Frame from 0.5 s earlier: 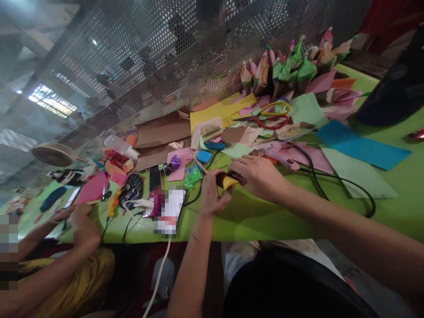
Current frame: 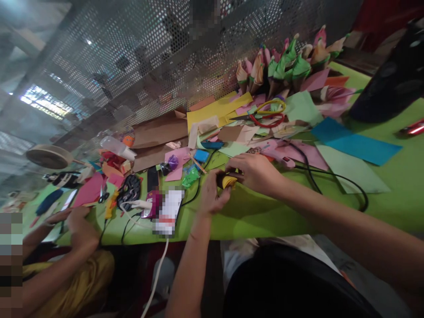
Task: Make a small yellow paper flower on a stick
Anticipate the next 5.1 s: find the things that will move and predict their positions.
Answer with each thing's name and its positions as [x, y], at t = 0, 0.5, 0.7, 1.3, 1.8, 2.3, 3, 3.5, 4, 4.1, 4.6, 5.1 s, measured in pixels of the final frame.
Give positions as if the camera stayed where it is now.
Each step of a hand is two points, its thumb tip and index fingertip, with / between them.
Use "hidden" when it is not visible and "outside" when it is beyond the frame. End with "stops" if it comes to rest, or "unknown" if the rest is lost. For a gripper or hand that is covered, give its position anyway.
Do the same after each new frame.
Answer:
small yellow and brown paper flower: [227, 180] [230, 174] [230, 174] [231, 173] [230, 174] [230, 174] [230, 173] [229, 172] stops
left hand: [230, 186]/[225, 174] [231, 182]/[227, 171] [231, 182]/[229, 170] [232, 182]/[230, 169] [230, 184]/[230, 168] [233, 185]/[231, 168] [230, 184]/[228, 168] [231, 181]/[227, 168] [229, 181]/[226, 167] [229, 181]/[226, 166] [226, 180]/[222, 166] [225, 181]/[225, 162]
right hand: [231, 174]/[228, 175] [237, 172]/[234, 173] [237, 172]/[236, 173] [238, 172]/[238, 173] [237, 173]/[238, 174] [237, 173]/[237, 174] [237, 175]/[236, 175] [236, 173]/[232, 172] [233, 172]/[231, 172] [233, 172]/[231, 171] [232, 172]/[229, 172] [229, 174]/[227, 172]

